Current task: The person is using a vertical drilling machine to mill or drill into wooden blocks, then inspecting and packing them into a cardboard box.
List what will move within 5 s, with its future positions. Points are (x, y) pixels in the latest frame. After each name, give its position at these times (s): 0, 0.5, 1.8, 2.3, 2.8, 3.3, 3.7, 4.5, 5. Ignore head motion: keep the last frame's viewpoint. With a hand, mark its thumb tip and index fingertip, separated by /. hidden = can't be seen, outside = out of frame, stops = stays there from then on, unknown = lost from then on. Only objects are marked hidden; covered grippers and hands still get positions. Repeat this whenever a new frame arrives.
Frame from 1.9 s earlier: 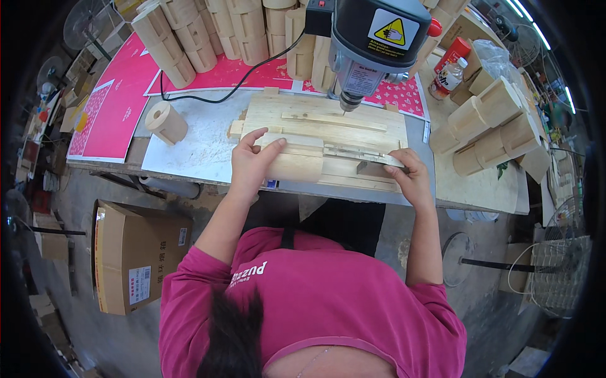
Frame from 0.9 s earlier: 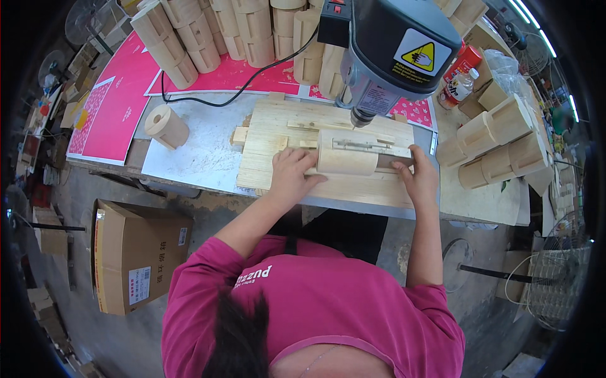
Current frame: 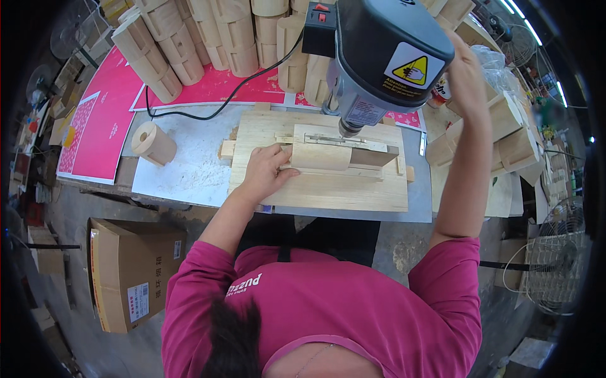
slotted wooden cylinder: (322, 148) (317, 149) (338, 152) (341, 151) (339, 149) (238, 169) (257, 191) (317, 189) (331, 147)
wooden jig with metal guide: (365, 156) (361, 158) (380, 158) (380, 159) (379, 158) (357, 204) (345, 207) (361, 199) (369, 156)
drill press feed handle with red knob: (451, 45) (420, 146) (423, 142) (417, 151) (439, 48) hidden hidden hidden hidden
left hand: (295, 174)/(294, 151) (292, 175)/(293, 153) (311, 175)/(311, 157) (313, 174)/(312, 155) (323, 174)/(316, 159) (223, 164)/(223, 165) (231, 167)/(236, 184) (298, 191)/(293, 189) (307, 177)/(303, 148)
right hand: (448, 41)/(441, 31) (413, 147)/(411, 143) (424, 135)/(418, 141) (414, 145)/(409, 145) (414, 87)/(417, 67) (394, 193)/(392, 182) (386, 201)/(384, 187) (378, 201)/(377, 189) (380, 161)/(387, 145)

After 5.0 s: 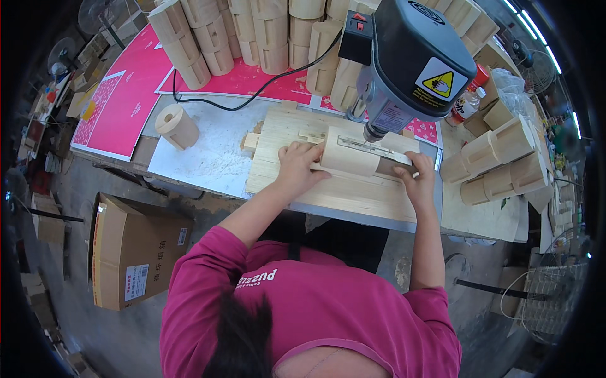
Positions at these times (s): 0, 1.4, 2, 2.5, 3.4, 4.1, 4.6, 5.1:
slotted wooden cylinder: (352, 152) (341, 152) (363, 158) (361, 158) (362, 157) (237, 174) (241, 179) (280, 182)
wooden jig with metal guide: (388, 165) (381, 165) (401, 171) (399, 170) (400, 170) (360, 225) (350, 203) (375, 204)
drill press feed handle with red knob: hidden (418, 162) (475, 63) (447, 152) (472, 67) (477, 80) (477, 80) hidden
left hand: (326, 178)/(325, 149) (317, 174)/(321, 152) (336, 178)/(338, 156) (334, 179)/(337, 155) (339, 177)/(338, 160) (226, 174)/(225, 162) (209, 157)/(223, 156) (250, 158)/(262, 158)
right hand: (398, 171)/(406, 156) (412, 164)/(409, 154) (466, 49)/(457, 51) (451, 148)/(444, 147) (465, 55)/(457, 54) (396, 213)/(394, 209) (400, 218)/(402, 206) (405, 217)/(410, 204)

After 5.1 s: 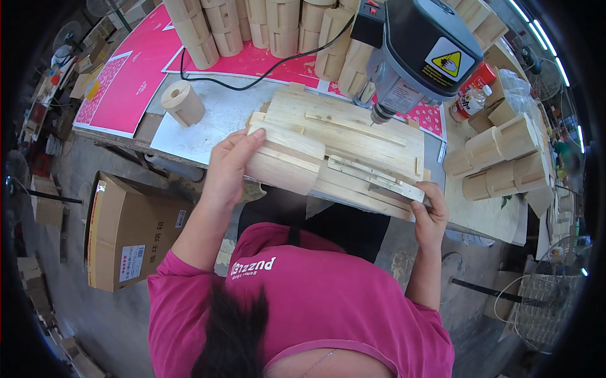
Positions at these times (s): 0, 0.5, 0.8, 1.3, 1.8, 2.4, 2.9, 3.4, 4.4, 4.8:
slotted wooden cylinder: (285, 158) (340, 176) (354, 164) (350, 135) (351, 138) (346, 138) (349, 138) (372, 144) (367, 143) (366, 142)
wooden jig with metal guide: (379, 187) (380, 194) (392, 179) (387, 150) (390, 153) (386, 153) (387, 153) (410, 159) (401, 155) (404, 156)
drill press feed handle with red knob: hidden hidden hidden hidden hidden (479, 93) (424, 146) (493, 66) (420, 150) (481, 71)
left hand: (256, 131)/(268, 134) (322, 185)/(317, 160) (324, 184)/(328, 156) (322, 155)/(322, 129) (323, 158)/(328, 133) (319, 158)/(323, 133) (322, 158)/(326, 135) (340, 161)/(342, 138) stops
right hand: (408, 202)/(414, 189) (394, 196)/(398, 185) (400, 181)/(410, 170) (394, 152)/(406, 140) (435, 132)/(442, 119) (476, 77)/(471, 85) (419, 149)/(414, 138) (477, 48)/(469, 57) (421, 155)/(414, 146) (480, 59)/(469, 67)

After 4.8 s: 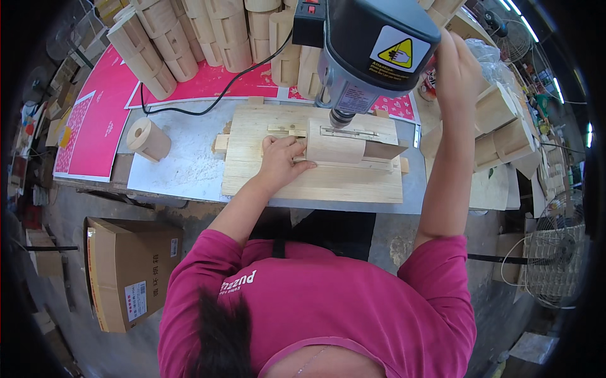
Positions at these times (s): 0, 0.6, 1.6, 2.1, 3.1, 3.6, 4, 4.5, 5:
slotted wooden cylinder: (336, 143) (313, 159) (130, 114) (134, 117) (125, 118) stops
wooden jig with metal guide: (377, 150) (358, 167) (307, 205) (307, 206) (308, 212) (339, 201) (353, 184) (355, 181) (375, 151)
drill press feed handle with red knob: (443, 52) hidden (441, 37) (441, 37) (441, 37) (441, 37) (441, 37) hidden hidden
slotted wooden cylinder: hidden hidden outside outside outside (248, 159) (278, 175) (307, 170) (334, 142)
left hand: (312, 167)/(309, 145) (292, 183)/(285, 160) (132, 109)/(116, 107) (137, 111)/(121, 108) outside (237, 184)/(256, 131) (265, 194)/(287, 151) (292, 197)/(274, 159) (308, 173)/(305, 141)
right hand: (441, 39)/(431, 48) (369, 169)/(372, 153) (329, 186)/(331, 186) (326, 187)/(328, 187) (331, 200)/(329, 195) (372, 204)/(371, 190) (376, 187)/(377, 175) (375, 187)/(387, 175) (382, 153)/(390, 148)

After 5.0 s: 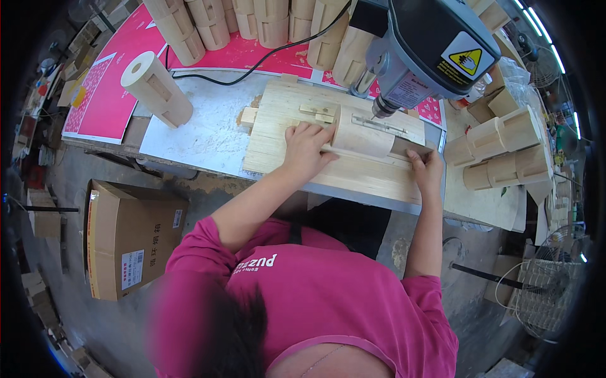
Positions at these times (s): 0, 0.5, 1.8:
wooden jig with metal guide: (401, 148) (388, 145) (387, 145)
slotted wooden cylinder: (364, 132) (347, 129) (344, 131)
left hand: (333, 160)/(335, 127) (316, 153)/(321, 128) (313, 153)/(317, 130)
right hand: (407, 151)/(416, 147) (411, 150)/(419, 143) (430, 145)/(429, 129)

